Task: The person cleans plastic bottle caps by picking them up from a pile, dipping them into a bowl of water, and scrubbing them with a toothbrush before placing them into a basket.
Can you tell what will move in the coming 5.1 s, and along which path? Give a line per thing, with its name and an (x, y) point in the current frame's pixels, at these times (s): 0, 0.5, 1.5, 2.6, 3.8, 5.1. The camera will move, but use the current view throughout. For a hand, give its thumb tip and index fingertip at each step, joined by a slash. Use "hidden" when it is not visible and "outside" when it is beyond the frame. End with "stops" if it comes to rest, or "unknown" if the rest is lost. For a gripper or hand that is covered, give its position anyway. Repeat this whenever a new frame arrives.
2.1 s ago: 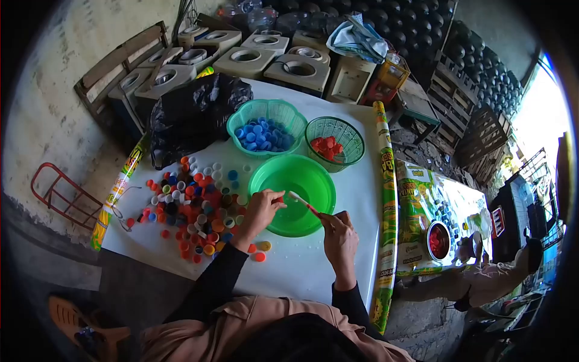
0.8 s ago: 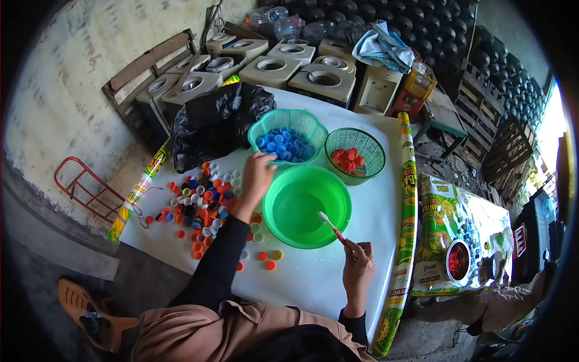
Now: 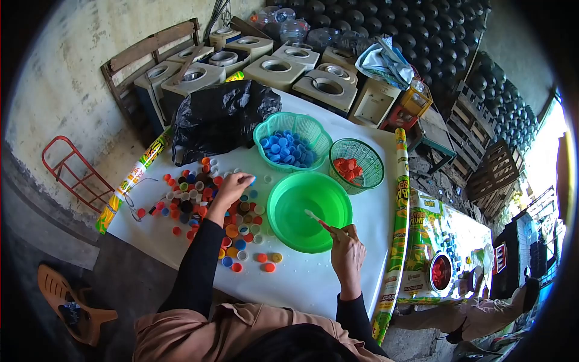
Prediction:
red and white toothbrush: (323, 224) (317, 221) (327, 226) (333, 233) (316, 226) (330, 231)
blue bottle cap: (252, 179) (298, 205) (296, 216) (281, 147) hidden hidden
blue bottle cap: (253, 194) (253, 194) (253, 194) hidden (291, 209) (299, 217)
left hand: (254, 178)/(252, 180) (291, 201)/(299, 199) (301, 221)/(299, 209) (284, 154)/(280, 143) (287, 207)/(293, 203) (300, 218)/(299, 214)
right hand: (334, 235)/(332, 228) (331, 241)/(330, 234) (339, 236)/(335, 230) (345, 248)/(345, 242) (331, 243)/(330, 237) (341, 247)/(340, 242)

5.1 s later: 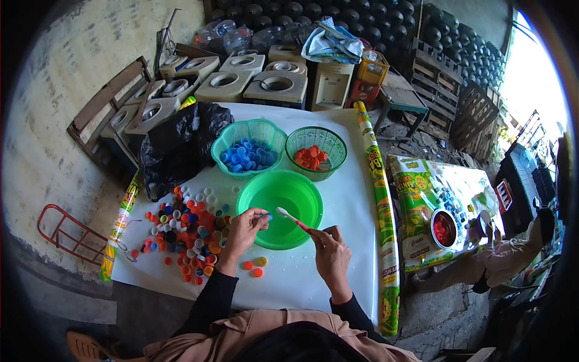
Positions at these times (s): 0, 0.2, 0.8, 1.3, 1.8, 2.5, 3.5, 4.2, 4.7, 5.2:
red and white toothbrush: (298, 223) (302, 226) (306, 227) (294, 221) (290, 218) (291, 224) (303, 232) (305, 230) (298, 234) (286, 215)
blue bottle cap: (268, 217) (260, 208) hidden hidden hidden hidden hidden hidden hidden hidden
pale blue bottle cap: (219, 214) (219, 214) (227, 204) (237, 194) (269, 210) (269, 217) hidden hidden hidden hidden
left hand: (268, 218)/(267, 214) (263, 206)/(260, 203) (219, 201)/(222, 196) (237, 198)/(238, 194) (263, 207)/(268, 204) (272, 221)/(272, 208) (227, 174)/(221, 160) (176, 248)/(173, 244) (177, 251)/(171, 247) (181, 250)/(174, 248)
right hand: (314, 235)/(312, 231) (318, 238)/(316, 234) (321, 239)/(320, 234) (309, 231)/(307, 226) (306, 232)/(304, 228) (307, 234)/(306, 229) (319, 243)/(318, 237) (319, 248)/(317, 239) (311, 253)/(310, 245) (298, 227)/(297, 217)

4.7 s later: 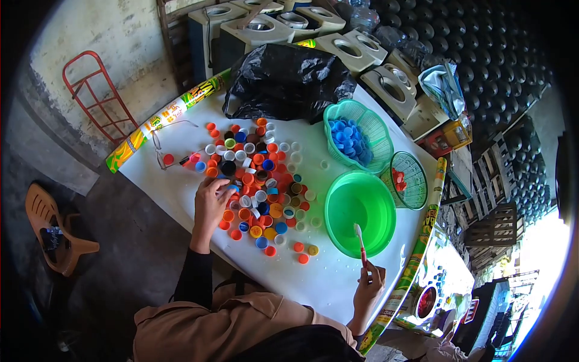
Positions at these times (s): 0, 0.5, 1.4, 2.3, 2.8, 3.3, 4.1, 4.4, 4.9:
red and white toothbrush: (362, 247) (368, 226) (380, 241) (372, 237) (374, 234) (374, 234) (375, 227) stops
sky blue bottle cap: (234, 188) (236, 187) (359, 216) (353, 212) (354, 208) (354, 209) (348, 201) stops
left hand: (231, 191)/(226, 182) (235, 191)/(230, 186) (360, 222)/(360, 211) (350, 219)/(362, 207) (355, 212)/(352, 208) (356, 208)/(357, 203) (350, 205)/(351, 196) stops
right hand: (362, 270)/(366, 262) (372, 244)/(376, 234) (380, 260)/(382, 255) (380, 251)/(379, 243) (381, 247)/(378, 238) (378, 243)/(377, 236) stops

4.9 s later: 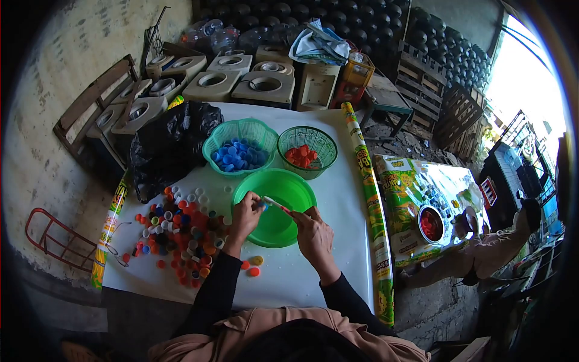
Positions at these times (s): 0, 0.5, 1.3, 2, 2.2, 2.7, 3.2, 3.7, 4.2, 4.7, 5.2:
red and white toothbrush: (283, 208) (290, 210) (295, 212) (295, 214) (296, 221) (298, 228) (299, 227) (298, 226) (294, 229) (278, 222) (276, 221)
sky blue bottle cap: (261, 204) (266, 206) (266, 206) (265, 208) (266, 193) hidden hidden hidden hidden hidden hidden
pale lavender-blue bottle cap: (146, 249) (146, 249) (146, 249) (146, 249) (146, 249) (146, 249) (150, 251) (155, 253) (155, 253) (224, 219) (258, 211)
left hand: (263, 206)/(258, 200) (267, 207)/(262, 202) (266, 210)/(262, 205) (269, 209)/(267, 204) (267, 193)/(264, 188) (191, 208)/(186, 201) (153, 254)/(147, 243) (159, 258)/(151, 251) (158, 258)/(152, 248) (229, 224)/(228, 216) (264, 214)/(258, 207)
right hand: (300, 217)/(295, 213) (298, 217)/(295, 213) (302, 219)/(299, 217) (307, 224)/(304, 219) (310, 233)/(309, 228) (311, 243)/(310, 236) (311, 243)/(309, 235) (309, 244)/(309, 236) (305, 245)/(304, 236) (289, 232)/(289, 227) (290, 236)/(290, 231)

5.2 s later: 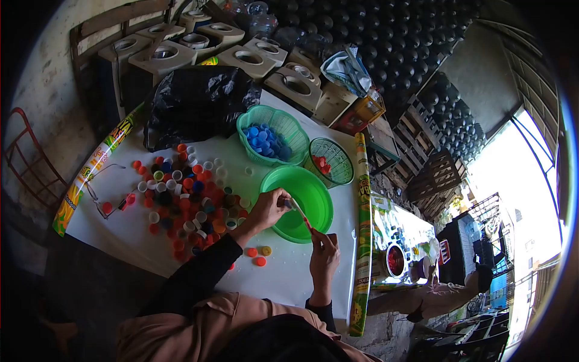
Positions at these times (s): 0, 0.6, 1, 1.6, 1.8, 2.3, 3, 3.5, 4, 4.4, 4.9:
red and white toothbrush: (305, 218) (313, 216) (310, 217) (318, 228) (311, 231) (313, 233) (314, 238) (314, 238) (314, 238) (313, 236) (314, 220)
blue bottle cap with pale center: hidden hidden hidden hidden hidden hidden hidden hidden (210, 211) (206, 209) (234, 209)
left hand: (291, 208)/(287, 200) (293, 198)/(291, 201) (289, 200)/(290, 199) (294, 202)/(294, 198) (294, 199)/(288, 199) (294, 207)/(294, 201) (268, 153)/(270, 140) (189, 208)/(189, 204) (210, 215)/(208, 207) (207, 216)/(204, 208) (241, 216)/(241, 201)
right hand: (316, 235)/(315, 230) (322, 230)/(321, 225) (321, 227)/(320, 222) (326, 242)/(325, 238) (321, 246)/(321, 240) (321, 250)/(321, 244) (320, 255)/(323, 249) (319, 257)/(321, 250) (318, 257)/(320, 250) (320, 254)/(322, 247) (325, 233)/(326, 228)

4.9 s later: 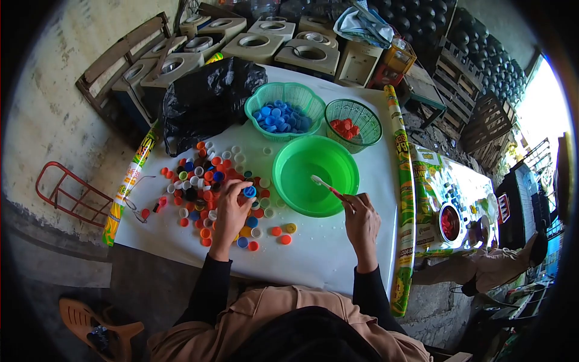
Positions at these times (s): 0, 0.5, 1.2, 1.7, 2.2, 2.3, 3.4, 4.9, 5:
blue bottle cap with pale center: (249, 192) (231, 189) (230, 178) (230, 171) stops
dark blue bottle cap: (218, 176) (218, 176) (218, 176) (218, 176) (218, 176) (218, 176) (202, 168) (194, 166) (194, 166)
left hand: (253, 198)/(249, 184) (235, 194)/(232, 180) (249, 185)/(246, 174) (216, 209)/(212, 204) (186, 205)/(182, 199) (186, 203)/(183, 197) (200, 165)/(202, 166) (259, 230)/(258, 226) (265, 235)/(266, 231)
right hand: (346, 203)/(346, 198) (348, 197)/(348, 193) (348, 200)/(347, 194) (348, 202)/(347, 193) (348, 203)/(347, 196) (346, 204)/(346, 197) (332, 221)/(335, 210) stops

